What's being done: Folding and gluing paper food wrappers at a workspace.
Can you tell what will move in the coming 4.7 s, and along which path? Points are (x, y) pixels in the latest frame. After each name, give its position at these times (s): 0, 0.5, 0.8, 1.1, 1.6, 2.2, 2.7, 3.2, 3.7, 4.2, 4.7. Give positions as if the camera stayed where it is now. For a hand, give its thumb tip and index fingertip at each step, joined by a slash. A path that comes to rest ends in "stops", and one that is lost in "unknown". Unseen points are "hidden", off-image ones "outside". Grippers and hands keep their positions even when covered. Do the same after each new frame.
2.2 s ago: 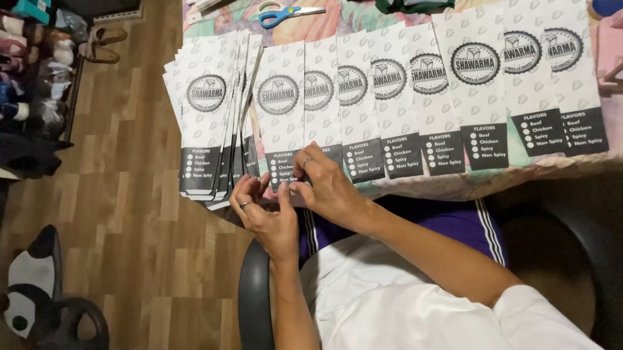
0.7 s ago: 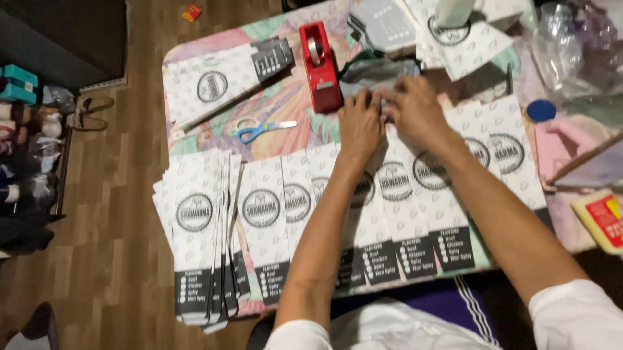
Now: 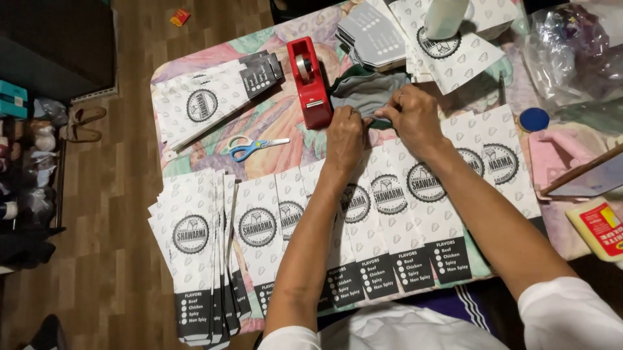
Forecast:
batch of shawarma wrappers: (385, 214) (385, 214) (385, 214) (385, 214) (387, 213) (375, 214) (370, 211) (382, 208) (336, 207) (348, 217) (341, 215)
left hand: (371, 119)/(359, 122) (367, 124)/(365, 119) (359, 122)/(359, 126) (361, 152)/(334, 170) (296, 259)/(257, 239) (324, 247)/(277, 233) (365, 247)/(313, 225) (392, 253)/(347, 221) (337, 232)/(329, 206) (332, 228)/(324, 197) (324, 233)/(315, 198)
right hand: (373, 114)/(388, 111) (384, 122)/(381, 114) (382, 117)/(387, 114) (403, 123)/(407, 114) (462, 242)/(477, 201) (434, 226)/(469, 194) (404, 231)/(447, 187) (383, 246)/(412, 181) (396, 242)/(391, 234) (412, 263)/(414, 246) (437, 274)/(447, 225)

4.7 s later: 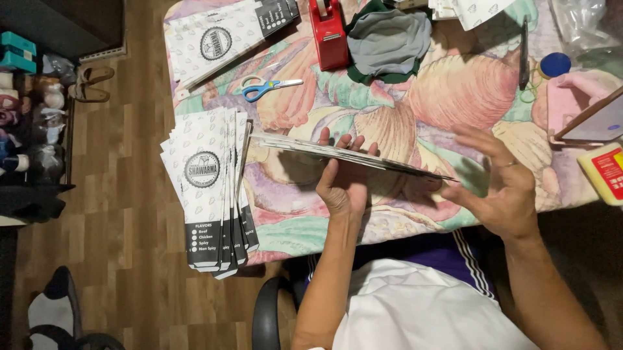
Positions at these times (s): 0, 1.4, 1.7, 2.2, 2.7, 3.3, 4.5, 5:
batch of shawarma wrappers: (350, 157) (387, 165) stops
left hand: (335, 161)/(327, 132) (344, 176)/(322, 136) (338, 174)/(317, 139) (338, 171)/(315, 138) (339, 170)/(317, 138) (338, 172)/(317, 139) (339, 173)/(316, 137) (331, 177)/(317, 137)
right hand: (444, 192)/(458, 144) (500, 141)/(476, 115) (508, 133)/(476, 126) (468, 154)/(470, 151) (479, 144)/(477, 142) (475, 144)/(482, 133) (465, 168)/(476, 142) (470, 154)/(476, 148)

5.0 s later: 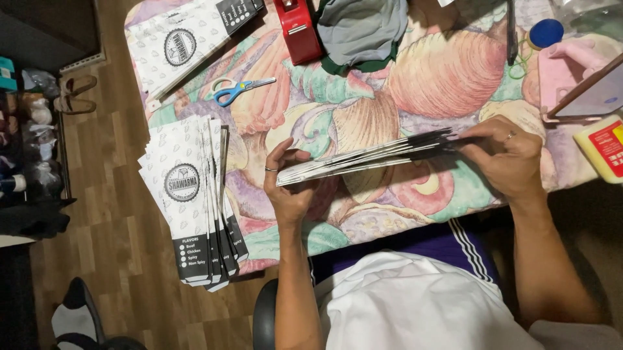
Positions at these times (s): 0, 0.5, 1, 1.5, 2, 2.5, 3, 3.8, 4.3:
batch of shawarma wrappers: (368, 158) (366, 158) (364, 158) (364, 158) (363, 171) (365, 167) (365, 166) (366, 176) (419, 287)
left hand: (312, 181)/(291, 141) (318, 174)/(291, 141) (321, 171)/(291, 140) (318, 170)/(291, 141) (311, 189)/(288, 153) (309, 194)/(295, 159) (309, 193)/(296, 160) (312, 197)/(296, 173) (451, 349)/(412, 253)
right hand: (458, 141)/(464, 135) (469, 153)/(473, 144) (468, 152)/(465, 144) (458, 143)/(464, 135) (431, 162)/(437, 123) (464, 143)/(459, 140) (466, 146)/(459, 131) (448, 161)/(446, 157) (483, 272)/(490, 219)

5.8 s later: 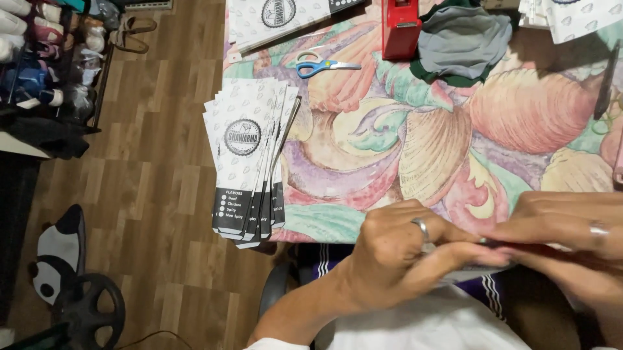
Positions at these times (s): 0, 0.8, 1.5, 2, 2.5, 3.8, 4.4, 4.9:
batch of shawarma wrappers: (484, 251) (390, 169) (283, 12) (268, 38) stops
shawarma paper wrapper: (239, 156) (239, 156) (242, 155) (266, 154) (368, 152) (430, 154) (431, 153) (450, 152)
left hand: (489, 261)/(491, 249) (348, 174)/(334, 152) (278, 195)/(231, 171) (275, 207)/(262, 172) (393, 207)/(360, 172) (431, 239)/(428, 232) (421, 228)/(429, 225) (354, 217)/(366, 195)
right hand: (492, 259)/(468, 233) (461, 162)/(457, 152) outside (392, 10)/outside (377, 200)/(364, 181) (438, 235)/(441, 234) (445, 229)/(443, 227) (453, 227)/(450, 215)

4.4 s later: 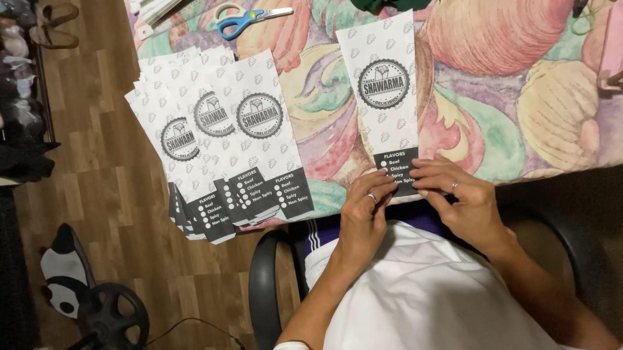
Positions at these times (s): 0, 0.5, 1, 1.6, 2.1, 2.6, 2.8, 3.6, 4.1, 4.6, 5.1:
shawarma paper wrapper: (386, 105) (407, 100) (534, 73) (534, 71) (534, 71) (534, 71) (534, 71) (547, 73) stops
shawarma paper wrapper: (267, 137) (267, 134) (368, 106) (389, 103) (388, 106) (388, 105) (389, 106) (483, 87) (484, 82) (490, 81) (490, 81)
shawarma paper wrapper: (221, 136) (221, 136) (221, 136) (221, 136) (221, 136) (221, 136) (221, 136) (221, 136) (221, 136) (222, 138) (376, 110)
left hand: (390, 191)/(398, 186) (318, 194)/(324, 169) (381, 191)/(395, 145) (407, 202)/(404, 192) (405, 196)/(401, 193) (402, 191)/(400, 190) (396, 193)/(401, 187) (482, 179)/(500, 155) (490, 173)/(506, 148) (249, 203)/(238, 154) (392, 165)/(378, 132)
right hand: (416, 188)/(413, 187) (424, 184)/(418, 172) (543, 161)/(531, 144) (413, 195)/(416, 190) (413, 191)/(416, 192) (417, 188)/(419, 189) (422, 189)/(419, 187) (543, 163)/(549, 147) (549, 162)/(555, 147) (552, 155)/(557, 143) (415, 189)/(411, 178)

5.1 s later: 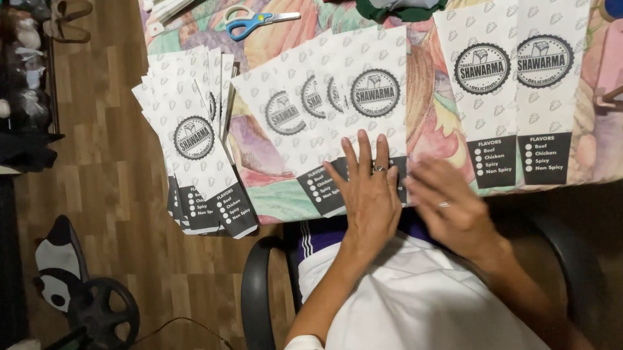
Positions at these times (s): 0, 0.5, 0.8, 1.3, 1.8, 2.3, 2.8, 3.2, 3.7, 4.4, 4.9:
shawarma paper wrapper: (376, 115) (406, 108) (406, 107) (415, 107) (419, 109) (445, 104) (461, 97) (459, 100) (450, 101) stops
shawarma paper wrapper: (343, 115) (357, 115) (366, 116) (382, 116) (367, 117) (382, 114) (393, 109) stops
left hand: (389, 169)/(376, 136) (369, 191)/(379, 167) (415, 209)/(407, 193) (413, 191)/(408, 177) (384, 188)/(380, 165) (396, 185)/(397, 162) (407, 187)/(411, 164) (443, 202)/(447, 192) (450, 200)/(450, 193) (433, 193)/(451, 182) (434, 192)/(452, 179)
right hand: (410, 194)/(407, 182) (420, 201)/(420, 186) (418, 204)/(421, 194) (429, 207)/(439, 184) (476, 190)/(454, 179) (502, 192)/(482, 182) (446, 195)/(450, 185) (452, 203)/(460, 197) (462, 198)/(463, 191) (474, 189)/(467, 189) (478, 185)/(467, 184)

